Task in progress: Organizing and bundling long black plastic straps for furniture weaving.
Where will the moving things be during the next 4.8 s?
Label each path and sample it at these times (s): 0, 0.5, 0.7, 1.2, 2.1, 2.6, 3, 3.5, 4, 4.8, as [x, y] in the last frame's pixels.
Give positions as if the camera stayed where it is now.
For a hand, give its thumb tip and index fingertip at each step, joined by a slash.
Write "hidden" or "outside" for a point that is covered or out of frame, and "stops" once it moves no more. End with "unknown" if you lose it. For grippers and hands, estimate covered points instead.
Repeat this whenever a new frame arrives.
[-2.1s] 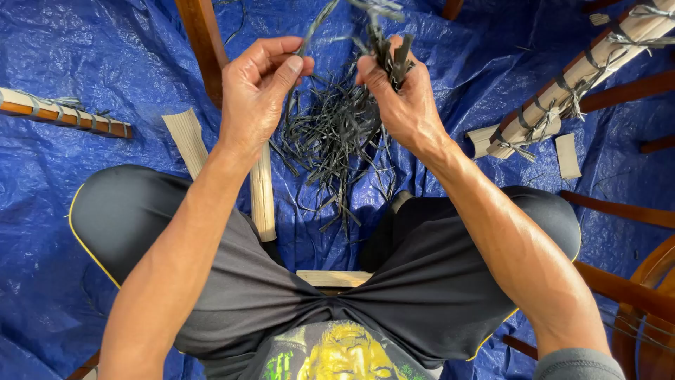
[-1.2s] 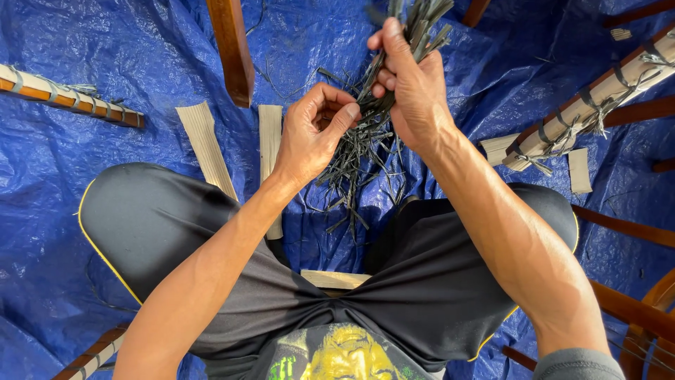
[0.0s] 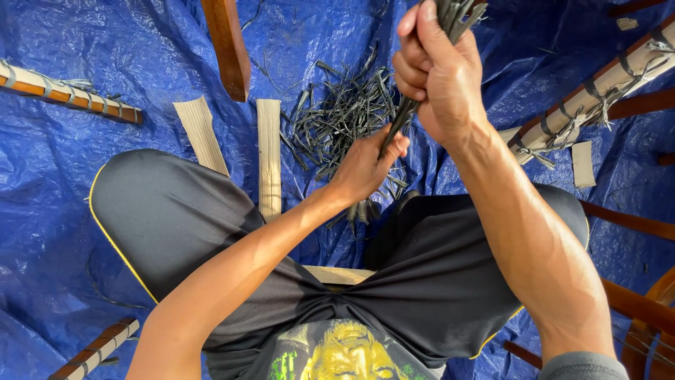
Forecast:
bundle of black plastic straps: [420, 84] [466, 94] [475, 95] [499, 83] [407, 94] [429, 84] [441, 84] [465, 74] [453, 74] [453, 70]
black plastic strap: hidden hidden hidden [285, 147] [389, 83] hidden hidden hidden hidden hidden
black plastic strap: hidden hidden hidden hidden hidden hidden hidden hidden [311, 147] [305, 75]
left hand: [401, 137]/[401, 144] [349, 164]/[348, 170] [319, 173]/[325, 165] [298, 144]/[292, 159] [374, 122]/[366, 140] [367, 136]/[357, 149] [361, 148]/[354, 156] [316, 153]/[310, 139] [320, 150]/[317, 140] [322, 79]/[325, 76]
right hand: [434, 6]/[408, 34] outside/[494, 28] outside/[523, 43] outside/[570, 52] [413, 47]/[374, 59] [451, 19]/[422, 34] [482, 7]/[461, 28] [478, 13]/[456, 38] [458, 21]/[436, 51] [439, 23]/[429, 75]

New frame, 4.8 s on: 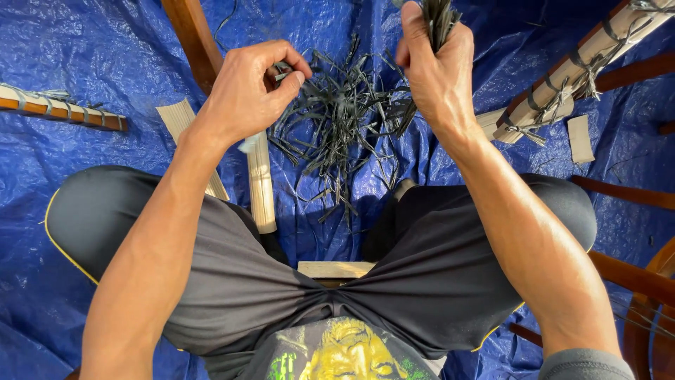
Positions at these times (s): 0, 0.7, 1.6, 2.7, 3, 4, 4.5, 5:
bundle of black plastic straps: [430, 58] [366, 79] [356, 68] [359, 81] [363, 82] [417, 90] [440, 82] [434, 83]
black plastic strap: [281, 76] [324, 76] [322, 79] hidden hidden hidden hidden hidden
left hand: [298, 78]/[302, 75] [321, 72]/[318, 41] [318, 57]/[312, 42] [343, 73]/[329, 65] [347, 70]/[334, 70] [370, 141]/[366, 139] [325, 131]/[323, 129] [390, 149]/[381, 120]
right hand: [410, 10]/[407, 66] [341, 88]/[350, 97] [349, 71]/[353, 79] [350, 63]/[348, 83] [353, 57]/[345, 79] outside/[430, 39] outside/[483, 45] outside/[469, 49]

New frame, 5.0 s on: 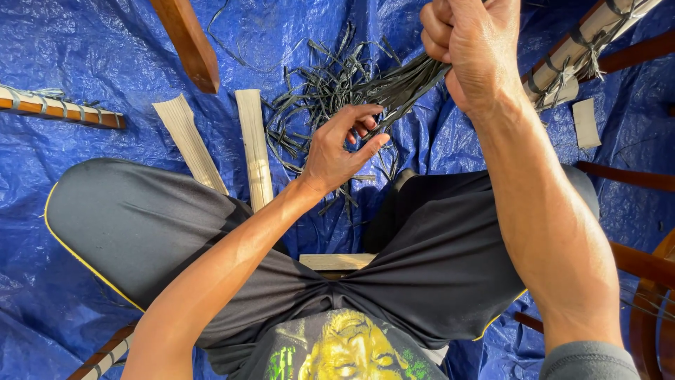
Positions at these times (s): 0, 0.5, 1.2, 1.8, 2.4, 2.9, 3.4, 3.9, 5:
bundle of black plastic straps: [430, 69] [433, 69] [449, 64] [557, 94] [551, 96] [500, 95] [415, 81] [384, 68] [399, 65]
black plastic strap: [361, 177] [361, 177] [361, 177] [373, 179] [381, 181] [385, 169] [375, 115] [314, 28] hidden
left hand: [387, 139]/[378, 109] [359, 134]/[355, 133] [338, 201]/[334, 206] [332, 145]/[331, 129] [368, 182]/[369, 181] [373, 165]/[359, 166] [367, 129]/[365, 124] [363, 50]/[356, 44] [357, 225]/[366, 218]
right hand: outside/[465, 32] outside/[463, 27] outside/[460, 30] [558, 40]/[556, 85] [534, 66]/[531, 101] [477, 70]/[482, 92] [402, 54]/[397, 73] [373, 41]/[367, 67] [385, 20]/[383, 38]

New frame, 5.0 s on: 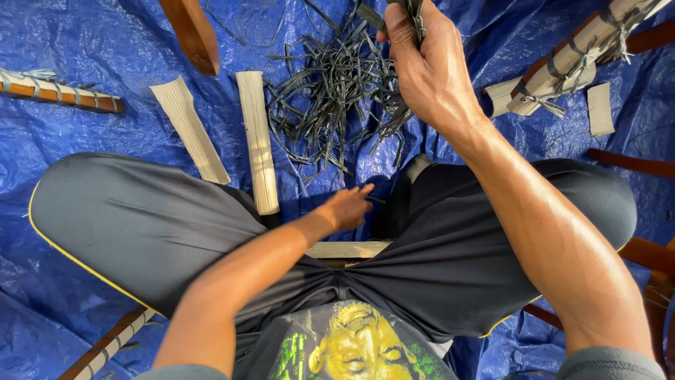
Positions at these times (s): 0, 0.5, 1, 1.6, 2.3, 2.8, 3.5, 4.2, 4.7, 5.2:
bundle of black plastic straps: [406, 58] [432, 58] [461, 58] [447, 56] [461, 70] [497, 65] [501, 60] [446, 51] [440, 53] [441, 55]
black plastic strap: [373, 199] [379, 121] [285, 17] [337, 39] hidden hidden hidden hidden hidden hidden
black plastic strap: hidden hidden hidden hidden hidden hidden [348, 75] [417, 29] hidden hidden
left hand: [359, 218]/[368, 210] [381, 133]/[380, 133] [281, 4]/[279, 4] [333, 28]/[327, 21] [374, 43]/[373, 36] [360, 79]/[350, 63] [358, 74]/[355, 66] [407, 42]/[405, 44] [408, 63]/[406, 67] [423, 74]/[426, 64]
right hand: [392, 10]/[389, 28] outside/[427, 37] outside/[453, 5] outside outside/[444, 36] [494, 24]/[477, 32] [492, 27]/[481, 28] [445, 12]/[408, 20] [448, 6]/[423, 34] [451, 2]/[425, 40]

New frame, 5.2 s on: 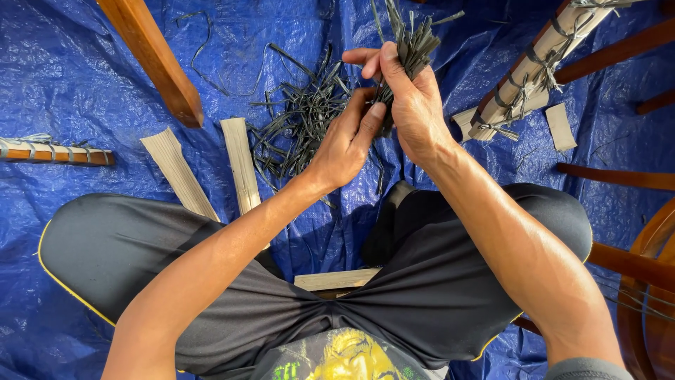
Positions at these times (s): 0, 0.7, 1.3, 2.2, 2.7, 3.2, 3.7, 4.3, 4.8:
bundle of black plastic straps: [392, 90] [398, 86] [407, 82] [396, 83] [399, 80] [373, 86] [360, 87] [463, 110] [513, 114]
left hand: [379, 107]/[383, 97] [364, 125]/[364, 122] [374, 123]/[367, 90] [371, 85]/[364, 81] [381, 93]/[364, 67] [376, 100]/[382, 90] [366, 87]/[374, 93] [363, 139]/[359, 139] [351, 97]/[340, 90]
right hand: [392, 46]/[375, 78] [407, 35]/[389, 68] [416, 33]/[397, 62] [395, 41]/[364, 60] [392, 43]/[370, 73] [365, 61]/[355, 83] [348, 78]/[330, 75] [545, 17]/[512, 52] [527, 66]/[506, 94]

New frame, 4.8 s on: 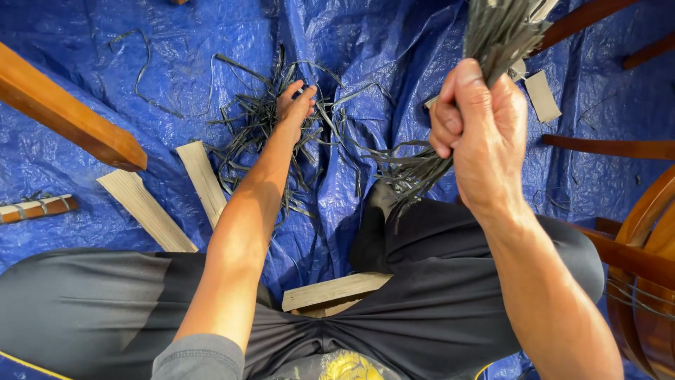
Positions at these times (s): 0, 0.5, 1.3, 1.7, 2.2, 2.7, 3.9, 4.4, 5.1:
bundle of black plastic straps: [464, 121] [411, 91] [447, 91] [462, 91] [365, 99] [341, 94] [373, 116] [348, 109] [300, 103]
black plastic strap: [311, 100] [333, 80] [429, 85] [451, 73] hidden hidden hidden hidden hidden
black plastic strap: hidden hidden hidden [347, 96] [305, 55] hidden hidden hidden hidden
black plastic strap: hidden hidden hidden hidden hidden hidden [243, 165] [217, 145] [276, 119]
left hand: [314, 89]/[303, 82] [341, 70]/[325, 41] [367, 50]/[367, 51] [342, 116]/[336, 103] [279, 93]/[284, 84] [279, 165]/[287, 156] [247, 170]/[246, 162] [225, 149]/[214, 147] [253, 111]/[261, 106]
right hand: [472, 64]/[454, 97] [389, 42]/[388, 74] [438, 38]/[423, 68] [459, 38]/[443, 68] [355, 41]/[348, 77] [353, 25]/[325, 42] [358, 38]/[349, 54] [315, 44]/[312, 58] [259, 93]/[266, 80]

